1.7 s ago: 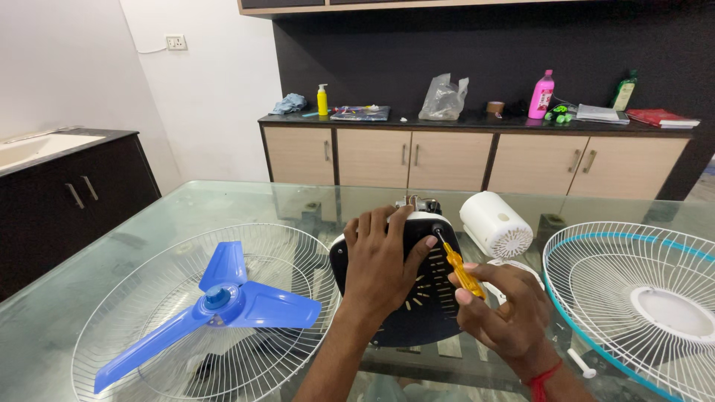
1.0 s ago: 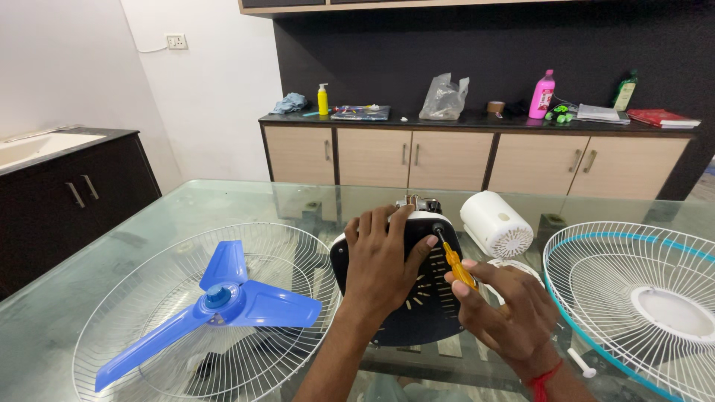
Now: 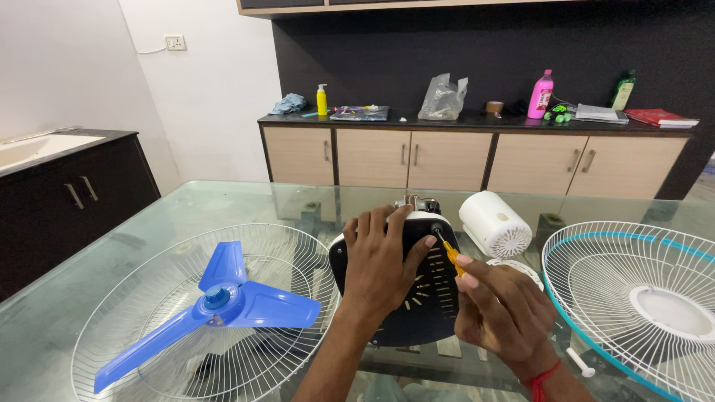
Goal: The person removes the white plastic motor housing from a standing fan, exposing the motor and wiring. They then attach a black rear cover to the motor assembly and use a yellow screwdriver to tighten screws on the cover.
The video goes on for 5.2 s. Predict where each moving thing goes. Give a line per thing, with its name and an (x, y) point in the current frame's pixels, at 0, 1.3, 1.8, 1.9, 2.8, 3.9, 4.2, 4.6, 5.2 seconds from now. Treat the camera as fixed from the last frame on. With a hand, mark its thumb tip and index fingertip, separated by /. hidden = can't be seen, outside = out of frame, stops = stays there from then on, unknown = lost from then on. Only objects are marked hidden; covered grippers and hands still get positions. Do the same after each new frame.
right hand: (462, 281)/(463, 273) (466, 275)/(467, 270) (457, 282)/(457, 281) (458, 279)/(464, 277) (449, 288)/(452, 283) (459, 280)/(458, 274) (448, 285)/(453, 277) (457, 282)/(461, 274) (451, 288)/(448, 284)

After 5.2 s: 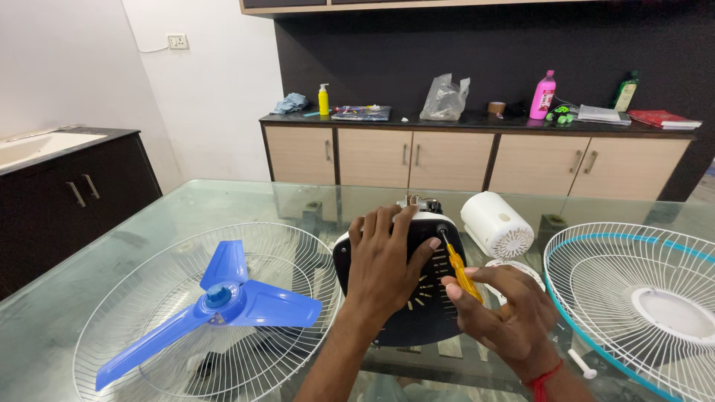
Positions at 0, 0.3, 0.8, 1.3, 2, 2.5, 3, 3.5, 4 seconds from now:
yellow screwdriver: (459, 267) (464, 265) (473, 264) (463, 258) (458, 268) (447, 278) stops
left hand: (437, 241)/(411, 207) (437, 242)/(413, 206) (444, 251)/(428, 210) (448, 274)/(429, 212) (425, 270)/(440, 223) (436, 276)/(429, 217) (438, 248)/(426, 216) stops
right hand: (454, 288)/(451, 284) (467, 280)/(465, 273) (466, 279)/(471, 272) (463, 273)/(467, 264) (453, 281)/(454, 270) (444, 292)/(450, 287) (432, 299)/(435, 301) (435, 299)/(427, 300) (432, 297)/(430, 298)

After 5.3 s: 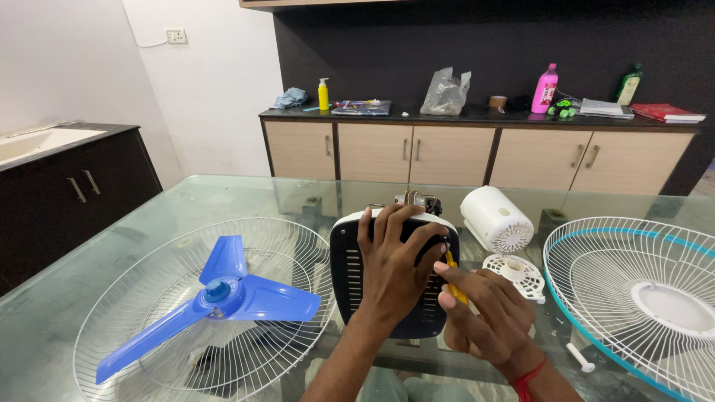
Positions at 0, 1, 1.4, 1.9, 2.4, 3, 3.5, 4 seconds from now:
right hand: (449, 292)/(438, 288) (446, 295)/(432, 291) (432, 290)/(424, 294) (436, 293)/(426, 293) (435, 293)/(425, 295) (445, 291)/(432, 293) (453, 296)/(431, 291) (433, 292)/(427, 291)

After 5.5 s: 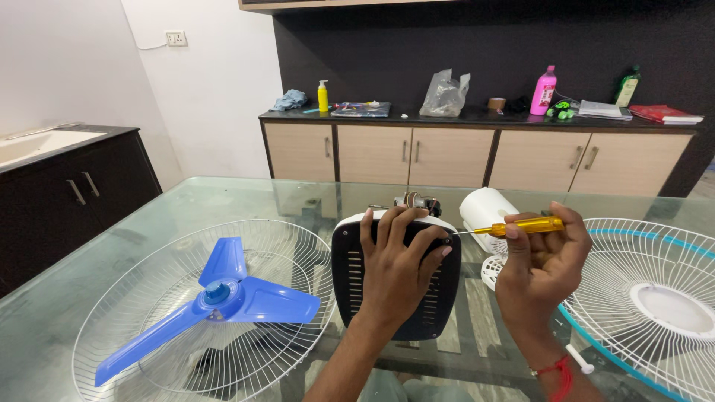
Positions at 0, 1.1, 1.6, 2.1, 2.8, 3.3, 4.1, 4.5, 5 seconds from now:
yellow screwdriver: (506, 229) (506, 230) (495, 225) (497, 226) (519, 240) (515, 269) (506, 272) (512, 264) (557, 247)
small black rubber foot with screw: (447, 239) (448, 240) (449, 240) (451, 243) (456, 245) (459, 246) (459, 248) (464, 246) hidden
left hand: (448, 249)/(441, 235) (449, 251)/(439, 235) (449, 249)/(441, 235) (450, 250)/(443, 236) (455, 255)/(447, 239) (456, 257)/(449, 239) (457, 258)/(451, 239) (458, 258)/(449, 242) (457, 270)/(443, 237)
right hand: (512, 226)/(550, 209) (506, 228)/(543, 204) (504, 215)/(518, 196) (506, 216)/(516, 199) (533, 221)/(536, 198) (477, 248)/(472, 238) (467, 255)/(471, 246) (477, 248)/(480, 238) (530, 269)/(539, 253)

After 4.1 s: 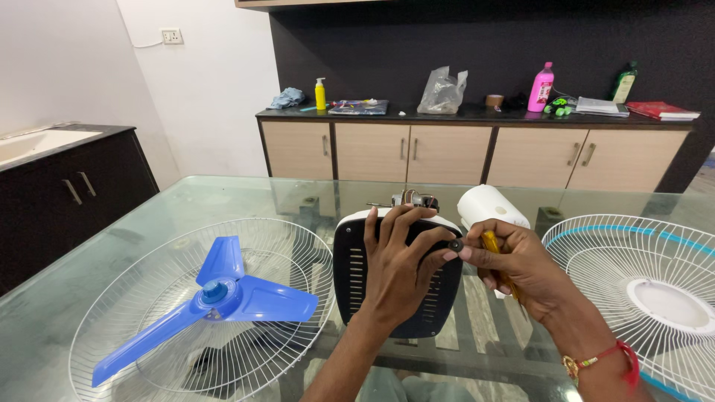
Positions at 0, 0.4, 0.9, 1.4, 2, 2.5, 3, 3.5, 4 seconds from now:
yellow screwdriver: (504, 268) (510, 260) (554, 242) (546, 274) (534, 290) (535, 289) (543, 278) (542, 237) (530, 217)
small black rubber foot with screw: (456, 245) (462, 243) hidden hidden hidden (531, 318) stops
left hand: (455, 254)/(448, 236) (456, 255)/(446, 239) (455, 267)/(441, 234) (457, 267)/(442, 233) (457, 267)/(442, 233) (457, 267)/(443, 233) (457, 267)/(442, 233) (452, 266)/(445, 222) (378, 244)/(358, 203)
right hand: (464, 251)/(468, 243) (474, 245)/(477, 234) (528, 265)/(536, 249) (540, 307)/(538, 284) (536, 324)/(532, 301) (534, 322)/(531, 300) (537, 299)/(537, 277) (527, 247)/(535, 232) (516, 227)/(519, 211)

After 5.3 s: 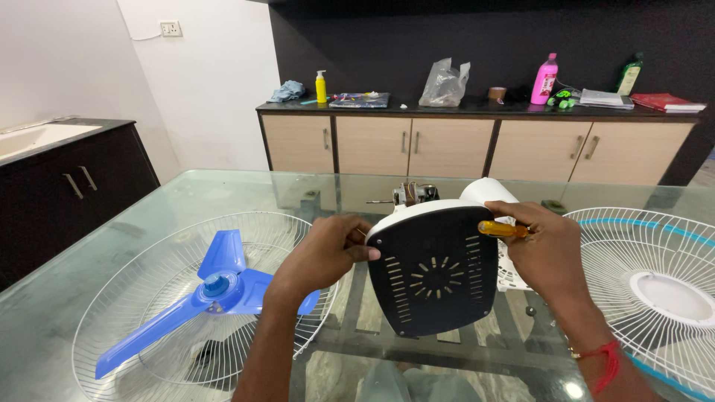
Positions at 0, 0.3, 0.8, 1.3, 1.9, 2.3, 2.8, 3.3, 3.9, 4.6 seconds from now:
yellow screwdriver: (509, 230) (530, 226) (512, 231) (569, 228) (474, 239) (428, 255) (419, 271) (426, 275) (425, 274) (422, 269)
white fan body with black base cover: (435, 269) (446, 270) (431, 262) (431, 261) (430, 261) (432, 260) (434, 261) (446, 261) stops
left hand: (379, 255)/(376, 240) (396, 253)/(391, 232) (384, 233)/(384, 218) (384, 233)/(381, 216) (389, 245)/(382, 206) (387, 241)/(382, 207) (386, 228)/(386, 206) (397, 235)/(399, 212) (401, 235)/(402, 204) (399, 234)/(401, 203)
right hand: (507, 234)/(490, 203) (507, 225)/(506, 201) (504, 233)/(498, 209) (576, 185)/(535, 212) (488, 218)/(472, 236) (428, 269)/(424, 248) (422, 283)/(409, 240) (427, 272)/(417, 242) (427, 275)/(418, 245) (431, 262)/(411, 249)

